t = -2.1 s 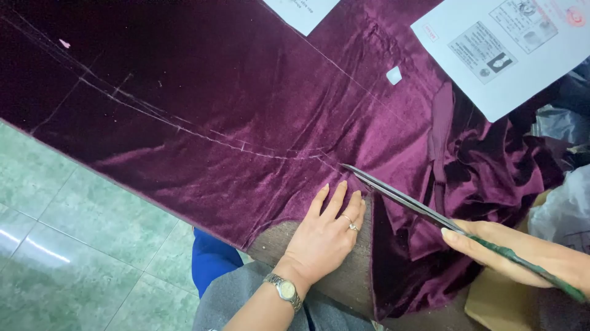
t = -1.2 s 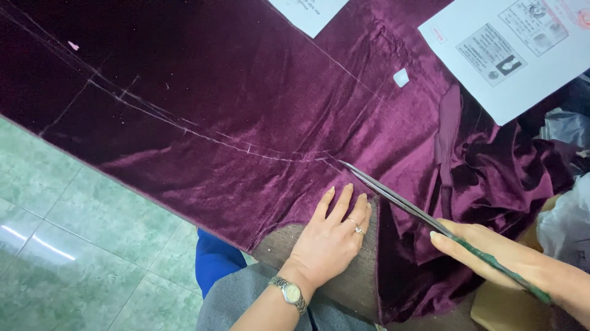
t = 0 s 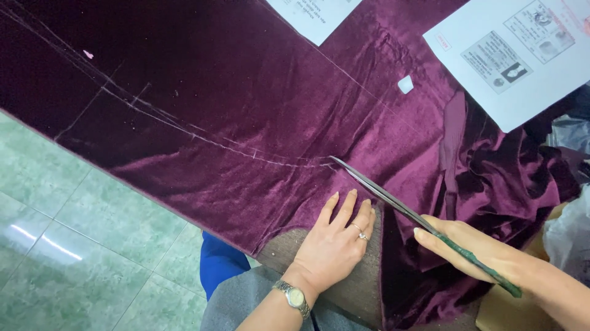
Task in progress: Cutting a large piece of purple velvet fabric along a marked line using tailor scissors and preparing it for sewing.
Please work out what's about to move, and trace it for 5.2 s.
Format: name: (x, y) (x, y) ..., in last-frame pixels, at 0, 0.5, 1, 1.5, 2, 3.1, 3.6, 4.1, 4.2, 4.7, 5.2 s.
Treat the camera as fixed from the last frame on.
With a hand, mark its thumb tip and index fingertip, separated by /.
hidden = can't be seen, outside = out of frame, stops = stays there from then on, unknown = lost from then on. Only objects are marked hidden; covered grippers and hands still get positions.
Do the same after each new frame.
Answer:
green-handled tailor scissors: (426, 225) (425, 224) (438, 226) (454, 197) (445, 169) (440, 145) (439, 143) (441, 149) (430, 152) (423, 157) (419, 166)
left hand: (364, 236)/(374, 213) (363, 236)/(374, 213) (362, 240)/(372, 214) (345, 221)/(359, 193) (349, 218)/(360, 191) (349, 218)/(360, 191) (350, 217)/(360, 192) stops
right hand: (415, 235)/(423, 247) (413, 232)/(432, 247) (428, 240)/(437, 258) (445, 208)/(469, 230) (439, 177)/(455, 200) (433, 161)/(455, 160) (433, 158)/(453, 155) (434, 166)/(445, 169) (426, 166)/(421, 163) (417, 171)/(439, 173) (413, 180)/(431, 185)

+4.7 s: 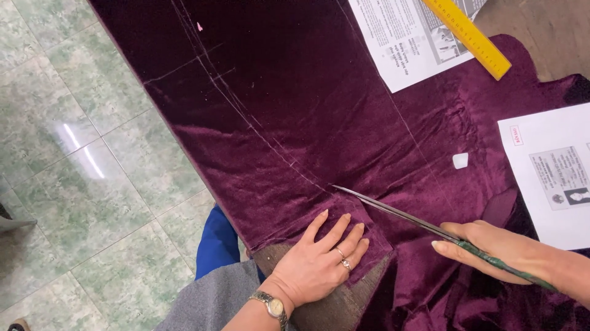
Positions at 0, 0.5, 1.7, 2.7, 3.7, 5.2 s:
green-handled tailor scissors: (446, 235) (438, 243) (413, 239) (404, 245) (398, 245) (366, 231)
left hand: (349, 262)/(368, 242) (350, 264)/(368, 245) (352, 265)/(369, 244) (287, 201)/(268, 151) (287, 206)/(255, 137) (284, 206)/(252, 137)
right hand: (434, 246)/(455, 258) (427, 253)/(442, 267) (398, 247)/(413, 261) (390, 256)/(408, 265) (384, 252)/(401, 266) (352, 237)/(368, 255)

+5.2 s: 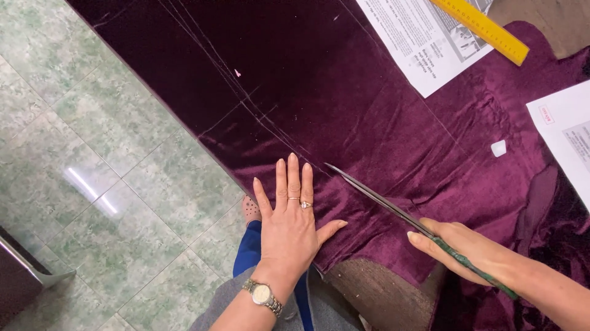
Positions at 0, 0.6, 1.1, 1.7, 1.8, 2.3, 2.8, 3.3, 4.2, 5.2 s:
green-handled tailor scissors: (422, 229) (417, 229) (409, 225) (397, 218) (395, 218) (394, 219) (374, 205) (376, 208) (357, 198) (341, 193)
left hand: (345, 221)/(307, 163) (295, 187)/(251, 125) (295, 189)/(255, 126) (293, 189)/(252, 126) (293, 189)/(252, 126) (292, 188)/(252, 126) (292, 188)/(251, 125) (290, 189)/(248, 126) (246, 153)/(209, 82) (246, 151)/(208, 80)
right hand: (411, 236)/(429, 250) (406, 237)/(407, 249) (397, 234)/(420, 248) (383, 225)/(381, 233) (382, 225)/(394, 240) (381, 228)/(403, 242) (361, 214)/(383, 229) (363, 218)/(377, 233) (344, 204)/(357, 222) (325, 196)/(337, 214)

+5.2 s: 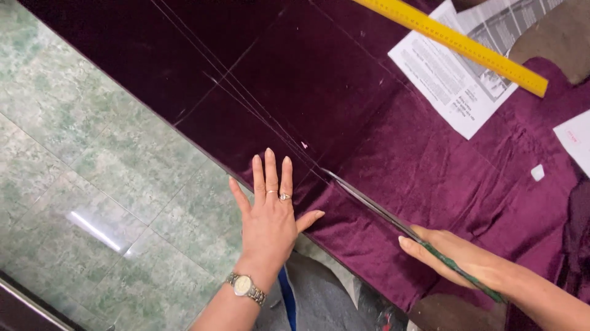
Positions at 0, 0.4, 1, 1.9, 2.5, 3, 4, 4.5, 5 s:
green-handled tailor scissors: (414, 236) (408, 236) (402, 236) (386, 223) (379, 221) (385, 230) (367, 212) (350, 198) (353, 198)
left hand: (323, 212)/(287, 157) (322, 211)/(287, 157) (323, 211)/(287, 157) (275, 172)/(239, 107) (273, 171)/(237, 106) (273, 173)/(237, 107) (261, 160)/(220, 89) (229, 136)/(191, 62) (230, 137)/(191, 61)
right hand: (401, 243)/(412, 256) (396, 242)/(407, 257) (388, 240)/(400, 255) (374, 227)/(354, 222) (367, 228)/(375, 245) (372, 240)/(393, 252) (353, 220)/(347, 234) (337, 202)/(351, 219) (339, 203)/(353, 221)

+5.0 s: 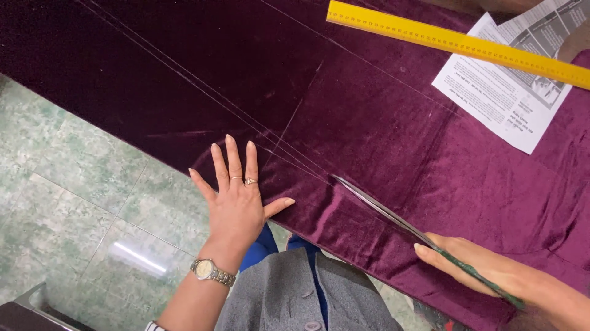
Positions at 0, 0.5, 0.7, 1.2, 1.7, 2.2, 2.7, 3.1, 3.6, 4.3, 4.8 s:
green-handled tailor scissors: (427, 241) (407, 226) (411, 229) (387, 212) (385, 210) (368, 196) (367, 195) (347, 182) (348, 182) (323, 164) (314, 157)
left hand: (295, 201)/(250, 143) (294, 200)/(249, 141) (294, 200)/(248, 141) (295, 200)/(248, 140) (295, 201)/(247, 141) (294, 201)/(245, 139) (230, 157)/(174, 97) (225, 161)/(173, 96) (225, 161)/(171, 96) stops
right hand: (415, 249)/(432, 264) (395, 234)/(414, 250) (397, 236)/(424, 248) (375, 220)/(401, 234) (374, 217)/(396, 232) (355, 205)/(384, 218) (354, 203)/(373, 219) (335, 188)/(352, 204) (337, 192)/(359, 203) (310, 171)/(329, 188) (301, 165)/(321, 179)

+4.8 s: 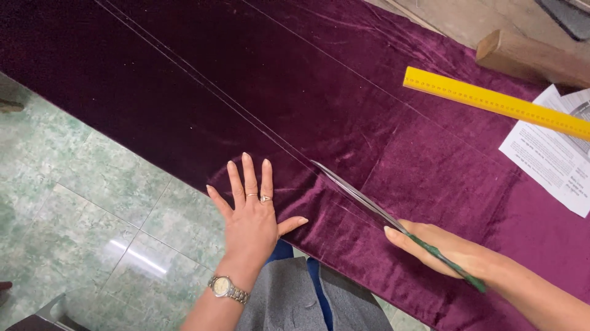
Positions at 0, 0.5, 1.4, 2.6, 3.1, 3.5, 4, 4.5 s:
green-handled tailor scissors: (399, 226) (386, 217) (363, 199) (350, 190) (329, 172) (327, 168) (316, 162) (306, 153)
left hand: (308, 221)/(266, 160) (307, 221)/(265, 160) (306, 221)/(262, 158) (227, 165)/(176, 103) stops
right hand: (387, 233)/(406, 248) (373, 222)/(399, 234) (348, 205)/(376, 215) (339, 199)/(360, 209) (316, 179)/(333, 194) (315, 174)/(335, 189) (302, 170)/(316, 186) (292, 160)/(314, 171)

